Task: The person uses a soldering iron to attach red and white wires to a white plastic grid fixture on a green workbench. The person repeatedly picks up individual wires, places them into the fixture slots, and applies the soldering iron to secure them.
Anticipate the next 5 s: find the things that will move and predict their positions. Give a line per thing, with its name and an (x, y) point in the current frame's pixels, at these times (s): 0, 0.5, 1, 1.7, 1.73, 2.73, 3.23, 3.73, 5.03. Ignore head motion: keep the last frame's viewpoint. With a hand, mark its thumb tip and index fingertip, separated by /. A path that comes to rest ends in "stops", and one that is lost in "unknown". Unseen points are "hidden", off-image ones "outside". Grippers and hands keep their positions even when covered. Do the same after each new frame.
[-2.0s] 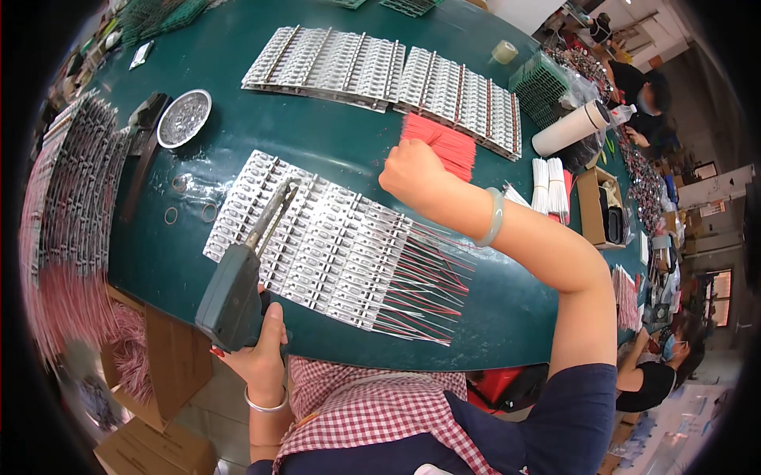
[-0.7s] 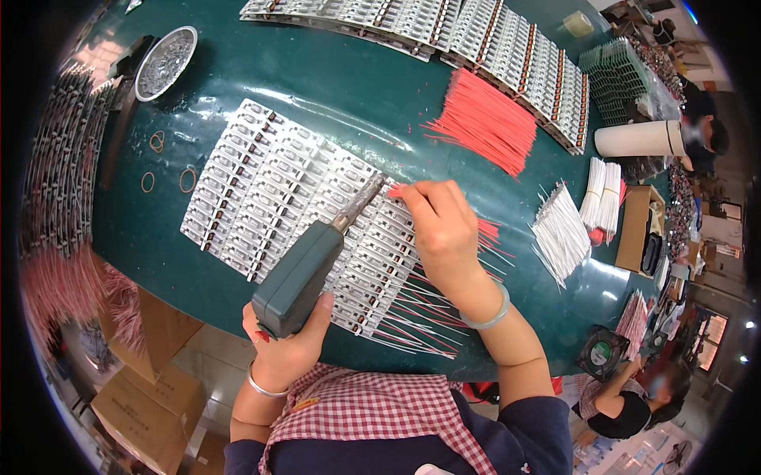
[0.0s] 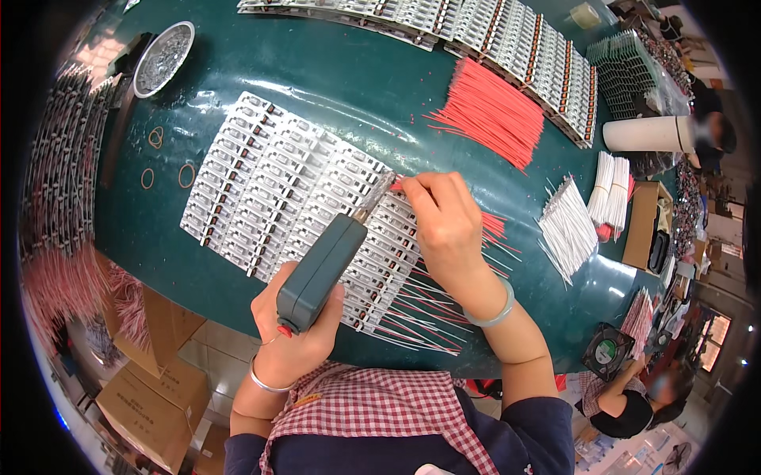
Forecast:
dark green soldering gun: (328, 258) (304, 265) (308, 272) (312, 275) (308, 277) (314, 281) (302, 288) (314, 280) (303, 292)
small bunch of red wires: (400, 185) (398, 185) (394, 195) (392, 195) (392, 196) (386, 205) (387, 204) (388, 203) (384, 212)
left hand: (335, 289)/(327, 277) (328, 300)/(316, 284) (325, 302)/(315, 281) (327, 301)/(317, 282) (326, 301)/(316, 281) (324, 308)/(315, 292) (318, 312)/(311, 293) (325, 308)/(317, 291) (318, 318)/(309, 299)
right hand: (417, 205)/(411, 180) (417, 207)/(411, 180) (411, 215)/(407, 190) (410, 213)/(406, 190) (410, 213)/(406, 190) (407, 223)/(398, 198) (404, 222)/(398, 199) (405, 221)/(399, 199) (404, 231)/(395, 207)

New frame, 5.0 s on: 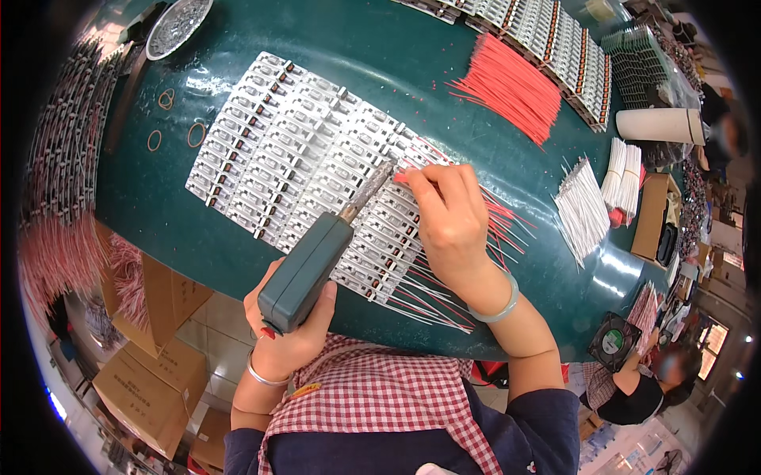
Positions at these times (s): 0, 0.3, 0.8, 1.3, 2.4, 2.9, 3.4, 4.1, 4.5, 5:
dark green soldering gun: (314, 256) (318, 257) (301, 262) (298, 267) (298, 270) (286, 272) (284, 276) (305, 274) (305, 273) (285, 279)
small bunch of red wires: (402, 177) (399, 178) (397, 177) (392, 189) (392, 188) (462, 217) (390, 207) (384, 202) stops
left hand: (329, 286)/(320, 265) (328, 287)/(321, 267) (321, 289)/(311, 270) (318, 295)/(307, 275) (315, 297)/(305, 280) (308, 299)/(296, 281) (307, 302)/(293, 286) (315, 302)/(308, 286) (311, 303)/(304, 289) (306, 310)/(293, 290)
right hand: (422, 198)/(415, 171) (420, 198)/(414, 172) (419, 197)/(412, 171) (414, 212)/(407, 184) (409, 205)/(407, 186) (484, 242)/(476, 214) (420, 228)/(407, 200) (407, 219)/(399, 193) stops

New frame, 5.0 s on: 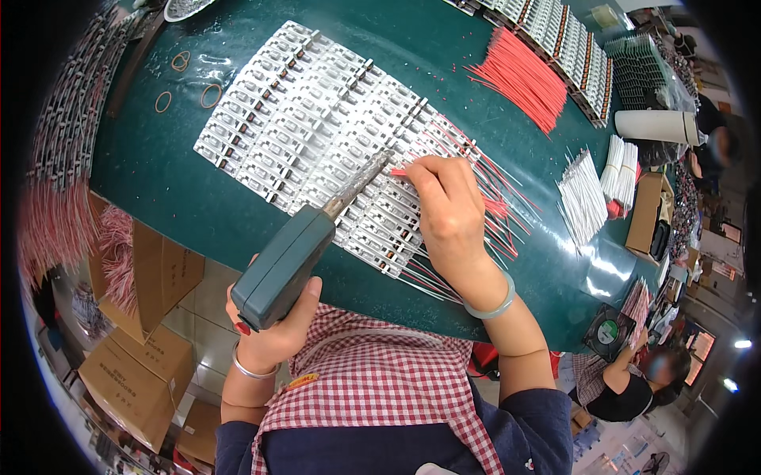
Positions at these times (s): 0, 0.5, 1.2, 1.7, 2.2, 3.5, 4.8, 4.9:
dark green soldering gun: (294, 249) (301, 260) (300, 260) (292, 266) (301, 269) (294, 278) (285, 287) (287, 288)
small bunch of red wires: (400, 172) (397, 182) (396, 180) (396, 188) (390, 190) (383, 199) (378, 209) (377, 210)
left hand: (314, 283)/(302, 261) (316, 289)/(308, 269) (315, 287)/(308, 270) (311, 295)/(300, 277) (314, 296)/(306, 279) (307, 305)/(300, 286) (301, 313)/(293, 293) (302, 313)/(295, 295)
right hand: (423, 193)/(416, 167) (421, 209)/(413, 179) (416, 204)/(411, 177) (418, 213)/(412, 185) (413, 214)/(404, 188) (402, 219)/(395, 198) (396, 225)/(391, 209) (396, 226)/(390, 210)

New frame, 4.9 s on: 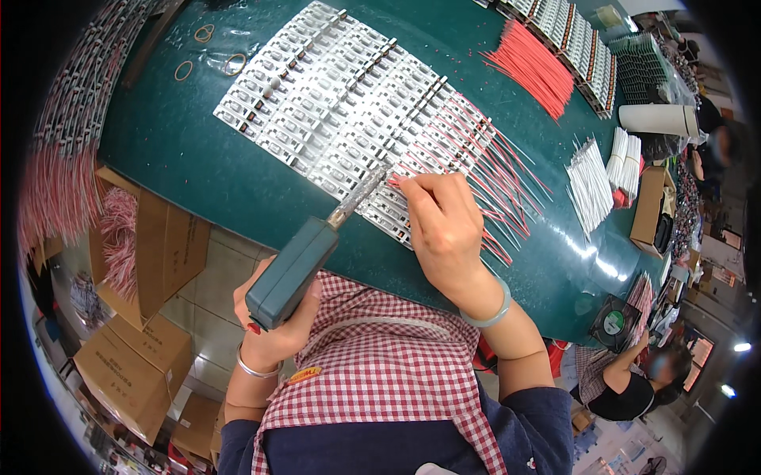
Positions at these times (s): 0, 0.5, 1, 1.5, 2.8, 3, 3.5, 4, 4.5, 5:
dark green soldering gun: (300, 259) (306, 258) (290, 266) (297, 270) (285, 279) (288, 280) (294, 280) (286, 283) (283, 290) (292, 289)
small bunch of red wires: (395, 182) (394, 183) (394, 180) (387, 189) (383, 194) (383, 198) (379, 201) (379, 200) (375, 210) (375, 209)
left hand: (314, 287)/(307, 266) (313, 288)/(309, 271) (309, 293)/(300, 270) (310, 298)/(302, 277) (302, 303)/(292, 281) (304, 306)/(293, 282) (306, 306)/(298, 286) (303, 307)/(295, 291) (300, 313)/(292, 294) (304, 312)/(296, 298)
right hand: (413, 199)/(408, 181) (410, 197)/(407, 181) (411, 199)/(406, 178) (406, 206)/(400, 187) (401, 214)/(394, 193) (401, 215)/(393, 196) (399, 218)/(393, 198) (400, 219)/(393, 199) (394, 227)/(386, 209) (391, 225)/(385, 207)

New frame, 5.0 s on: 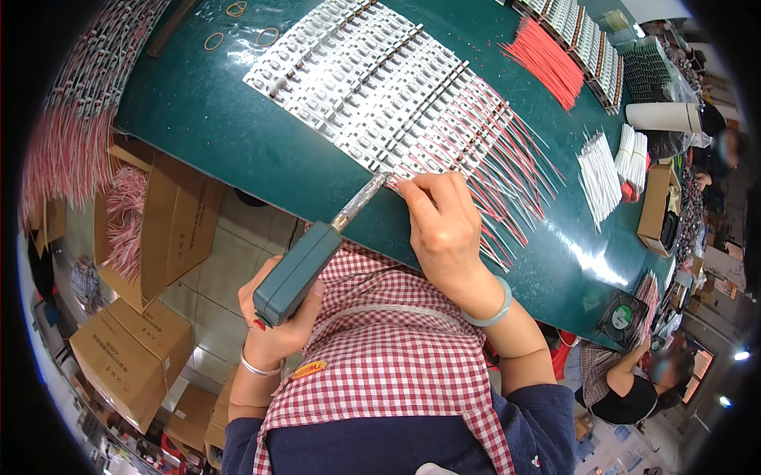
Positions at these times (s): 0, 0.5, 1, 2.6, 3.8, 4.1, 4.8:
dark green soldering gun: (306, 261) (273, 261) (304, 131) (336, 84) (303, 105) (339, 94) (343, 92)
small bunch of red wires: (396, 183) (396, 183) (442, 58) (433, 52) (431, 57) stops
left hand: (316, 286)/(310, 271) (300, 288)/(282, 253) (324, 172)/(308, 152) (351, 119)/(344, 100) (338, 133)/(322, 119) (356, 130)/(344, 120) (355, 125)/(344, 114)
right hand: (410, 200)/(406, 180) (413, 203)/(406, 181) (460, 75)/(453, 60) (448, 74)/(442, 53) (445, 77)/(438, 57) stops

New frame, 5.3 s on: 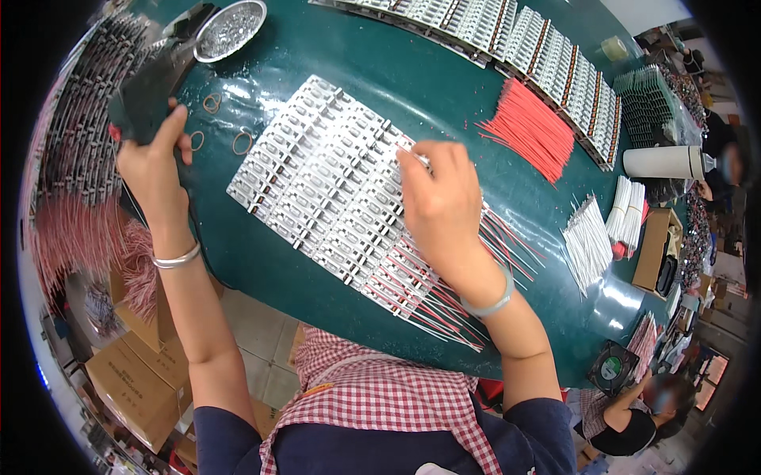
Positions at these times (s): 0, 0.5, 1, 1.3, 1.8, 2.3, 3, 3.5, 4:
dark green soldering gun: (149, 93) (177, 214) (187, 240) (177, 253) (198, 235) (226, 255) (336, 279) (379, 291) (384, 292)
white plastic grid panel: (344, 195) (401, 228) (423, 258) stops
small bunch of red wires: hidden hidden hidden hidden (583, 162) (566, 176) (463, 228) stops
left hand: (177, 114)/(167, 105) (222, 231)/(213, 209) (232, 260)/(224, 236) (225, 273)/(217, 249) (250, 260)/(238, 234) (272, 289)/(257, 252) (369, 318)/(351, 279) (392, 317)/(386, 304) (393, 315)/(390, 302)
right hand: (410, 183)/(406, 166) (413, 282)/(415, 271) (514, 191)/(519, 183) (510, 136)/(510, 132) (537, 142)/(532, 135) (509, 208)/(507, 199) (475, 246)/(473, 229) stops

